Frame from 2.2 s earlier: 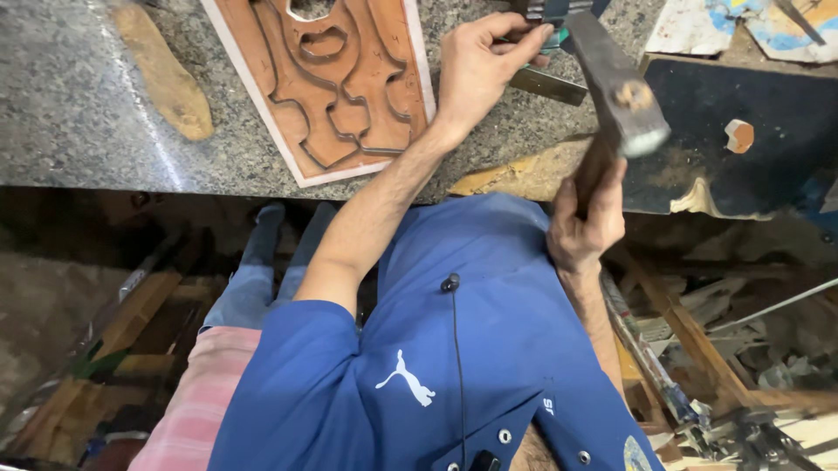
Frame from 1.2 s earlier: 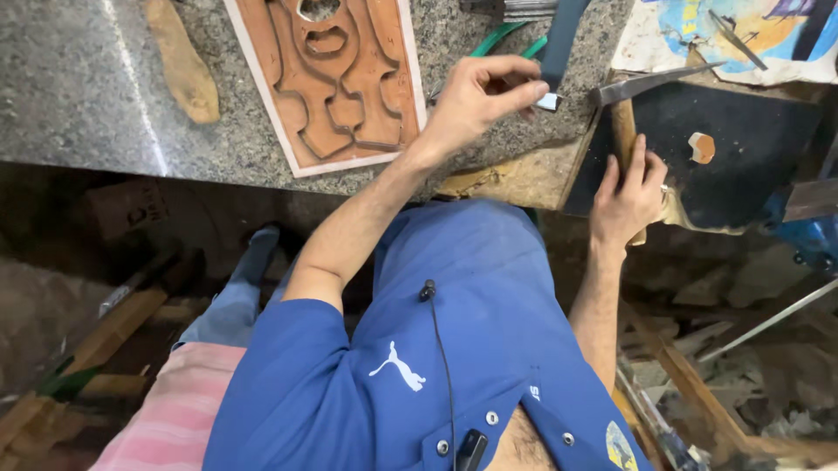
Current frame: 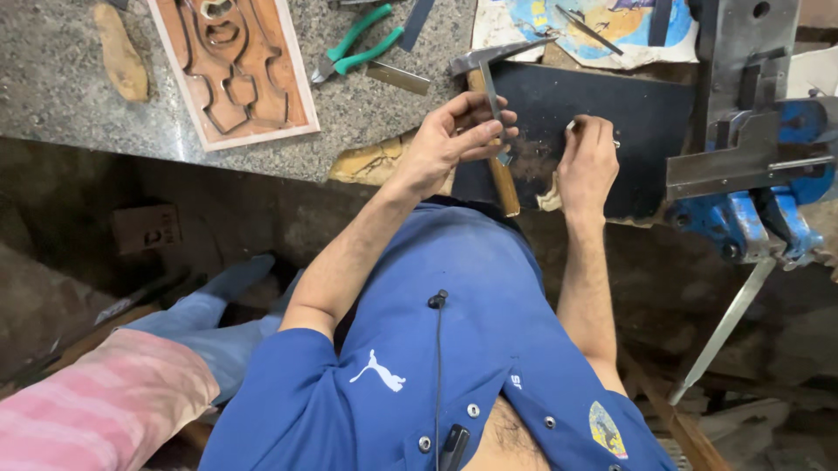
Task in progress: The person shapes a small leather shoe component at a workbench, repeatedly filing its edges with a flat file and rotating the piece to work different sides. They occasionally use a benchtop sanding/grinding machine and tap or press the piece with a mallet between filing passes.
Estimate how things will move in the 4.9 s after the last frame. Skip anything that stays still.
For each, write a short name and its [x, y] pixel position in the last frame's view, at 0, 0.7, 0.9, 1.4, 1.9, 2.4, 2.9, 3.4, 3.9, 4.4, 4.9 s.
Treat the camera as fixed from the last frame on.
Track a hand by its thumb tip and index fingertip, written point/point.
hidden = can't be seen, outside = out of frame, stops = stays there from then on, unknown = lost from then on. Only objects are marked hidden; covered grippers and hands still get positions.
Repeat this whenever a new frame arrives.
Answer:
bent dark steel strip: [494, 105] [524, 116] [517, 112] [512, 128] [511, 131] [493, 141] hidden hidden hidden [763, 55] hidden
small brown and white shaped template: [576, 127] [545, 148] [534, 162] [536, 176] [540, 177] [558, 186] [577, 199] [573, 153] stops
long steel lever of blue bending machine: [723, 330] [723, 330] [723, 330] [723, 330] [723, 330] [723, 330] [723, 330] [723, 330] [726, 328] [664, 335] [650, 337]
left hand: [492, 128]/[500, 104] [521, 150]/[529, 117] [519, 150]/[526, 116] [517, 164]/[516, 125] [517, 164]/[512, 125] [520, 173]/[508, 110] [518, 204]/[547, 190] [532, 153]/[555, 148] [580, 127]/[603, 118] [733, 60]/[755, 46] [716, 60]/[741, 43]
right hand: [572, 131]/[579, 120] [553, 151]/[565, 130] [541, 166]/[553, 146] [541, 185]/[553, 164] [525, 191]/[560, 159] [551, 199]/[576, 165] [571, 201]/[594, 172] [570, 168]/[579, 139] [687, 285]/[750, 288] [656, 392]/[669, 413] [657, 395]/[668, 405]

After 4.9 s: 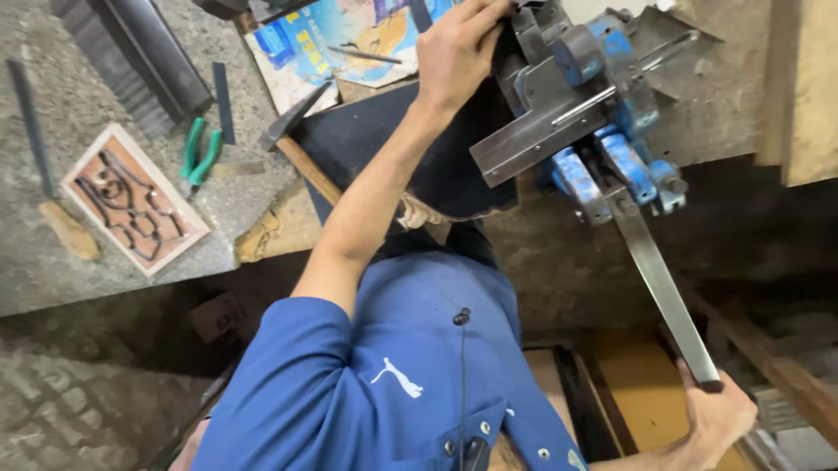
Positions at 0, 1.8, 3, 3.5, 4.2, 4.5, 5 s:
bent dark steel strip: hidden hidden [316, 143] [321, 140] [307, 167] [299, 176] [330, 170]
small brown and white shaped template: [398, 166] [398, 166] [432, 138] [359, 172] [347, 189] [351, 181] [371, 183]
long steel lever of blue bending machine: [664, 290] [666, 265] [599, 311] stops
left hand: [502, 19]/outside [503, 24]/[520, 7] [318, 172]/[306, 127] [313, 182]/[316, 153] [297, 211]/[294, 179] [288, 228]/[287, 179] [304, 231]/[291, 168]
right hand: [681, 357]/[701, 364] [664, 301]/[711, 287] [429, 133]/[436, 123] [365, 178]/[368, 155] [334, 201]/[338, 181] [330, 200]/[339, 182] [342, 212]/[360, 196]

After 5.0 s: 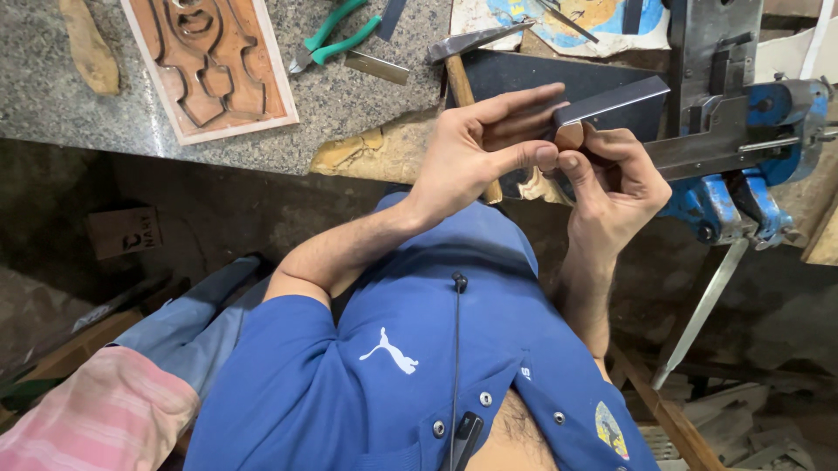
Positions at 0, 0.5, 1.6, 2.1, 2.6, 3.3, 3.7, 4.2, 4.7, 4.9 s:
bent dark steel strip: [600, 105] [540, 82] hidden hidden [730, 46] [602, 47] [579, 74] [593, 94] [600, 101] [600, 108]
small brown and white shaped template: [567, 137] [564, 118] [509, 139] [509, 139] [509, 139] [561, 131] [599, 133] [570, 149] [577, 159] [577, 165]
long steel lever of blue bending machine: [702, 313] [702, 313] [658, 327] [647, 323] [652, 311] [700, 314] stops
left hand: [546, 153]/[556, 87] [536, 120]/[538, 106] unknown
right hand: [563, 151]/[585, 143] [579, 124]/[585, 117] [650, 389]/[663, 403] [634, 366]/[648, 374] [632, 347]/[650, 354] [551, 127]/[569, 117] [614, 144]/[622, 123] [568, 157]/[595, 144] [580, 167]/[605, 152] [585, 171]/[606, 156]

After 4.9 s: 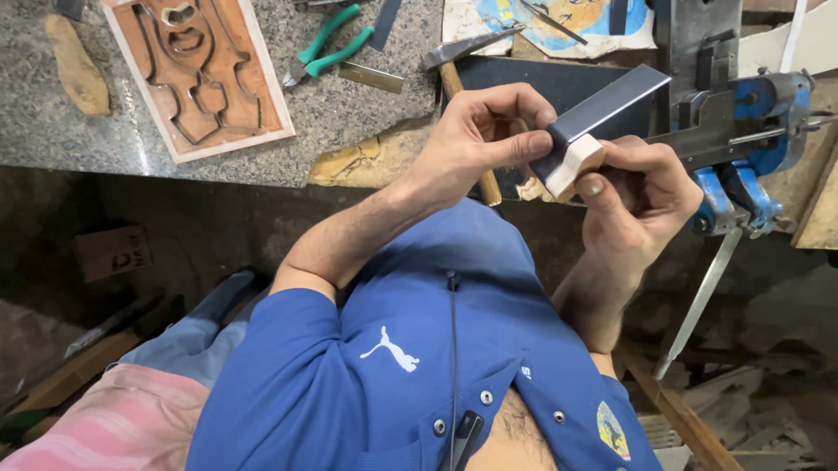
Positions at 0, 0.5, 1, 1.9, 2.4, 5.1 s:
hammer with wooden handle: [454, 88] [454, 88] [454, 88] [454, 88] [454, 88] outside
bent dark steel strip: [598, 110] [609, 124] [611, 117] [616, 138] [605, 140] hidden
small brown and white shaped template: [575, 165] [570, 165] [573, 148] [581, 183] [592, 193] [546, 99]
left hand: [545, 143]/[551, 128] [553, 155]/[557, 133] [551, 164]/[566, 113] [558, 181]/[571, 143] [556, 196]/[565, 136] unknown
right hand: [586, 172]/[606, 157] [571, 173]/[597, 167] [568, 161]/[590, 149] [548, 194]/[606, 172] [572, 206]/[617, 173] outside

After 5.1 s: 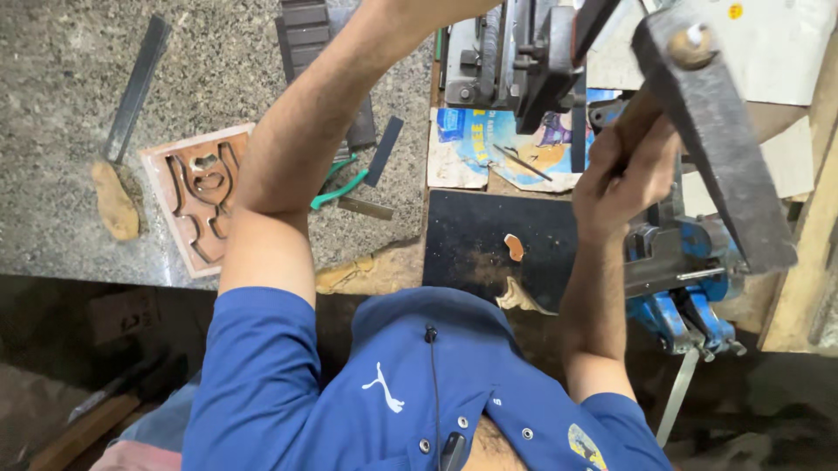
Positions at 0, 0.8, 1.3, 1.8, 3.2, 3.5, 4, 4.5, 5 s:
hammer with wooden handle: [674, 105] [652, 97] [499, 232] [472, 306] stops
bent dark steel strip: hidden hidden hidden [489, 182] [549, 275] [553, 275] [559, 282] stops
small brown and white shaped template: [513, 247] [513, 247] [514, 244] [515, 241] [520, 307] [524, 303] [527, 316] [540, 312] [544, 313]
right hand: [614, 137]/[685, 114] [600, 97]/[632, 75] [495, 246]/[507, 209] [509, 246]/[526, 231] [521, 300]/[535, 289] [525, 297]/[538, 287] [508, 308]/[547, 304] [518, 308]/[560, 297] [517, 308]/[562, 295]

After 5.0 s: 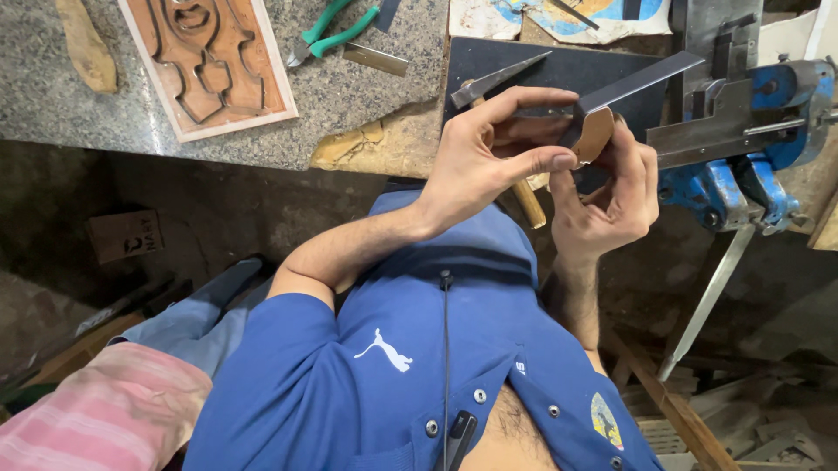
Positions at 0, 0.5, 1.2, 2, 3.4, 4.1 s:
hammer with wooden handle: [500, 144] [500, 144] [492, 125] [407, 62] [442, 71] [473, 115]
bent dark steel strip: [626, 86] [521, 64] outside [383, 13] outside [463, 113]
small brown and white shaped template: [593, 135] [578, 82] [549, 98] stops
left hand: [564, 164]/[569, 97] [510, 102]/[507, 64] outside [380, 30]/[387, 31] [376, 26]/[385, 25] [453, 130]/[460, 115]
right hand: [556, 146]/[616, 116] [584, 99]/[591, 76] [502, 157]/[524, 139] [418, 144]/[434, 105] [435, 131]/[454, 99] [469, 104]/[469, 100]

